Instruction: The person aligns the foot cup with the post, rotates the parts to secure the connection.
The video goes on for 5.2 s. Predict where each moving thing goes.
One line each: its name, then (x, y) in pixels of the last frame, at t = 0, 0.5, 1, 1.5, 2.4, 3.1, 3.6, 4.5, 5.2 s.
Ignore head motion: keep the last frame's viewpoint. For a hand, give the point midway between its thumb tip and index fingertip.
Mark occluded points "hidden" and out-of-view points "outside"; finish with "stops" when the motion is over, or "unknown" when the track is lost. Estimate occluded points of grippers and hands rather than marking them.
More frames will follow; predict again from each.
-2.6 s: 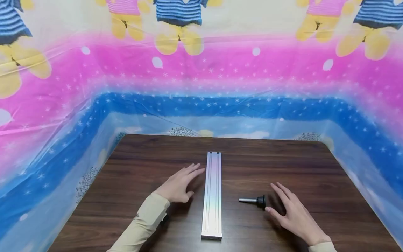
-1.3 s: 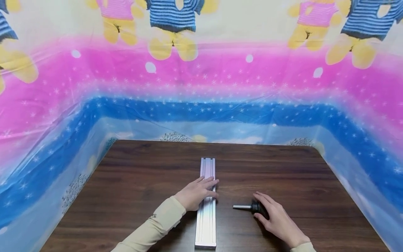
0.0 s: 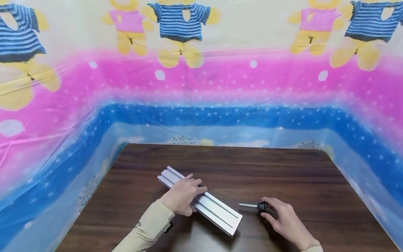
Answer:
silver aluminum extrusion post: (198, 200) (185, 205) (182, 209) (186, 210) (186, 210) (185, 212) (188, 208) stops
left hand: (197, 196) (189, 204) (186, 204) (190, 206) (189, 207) (189, 208) (200, 207) (198, 202) (199, 202)

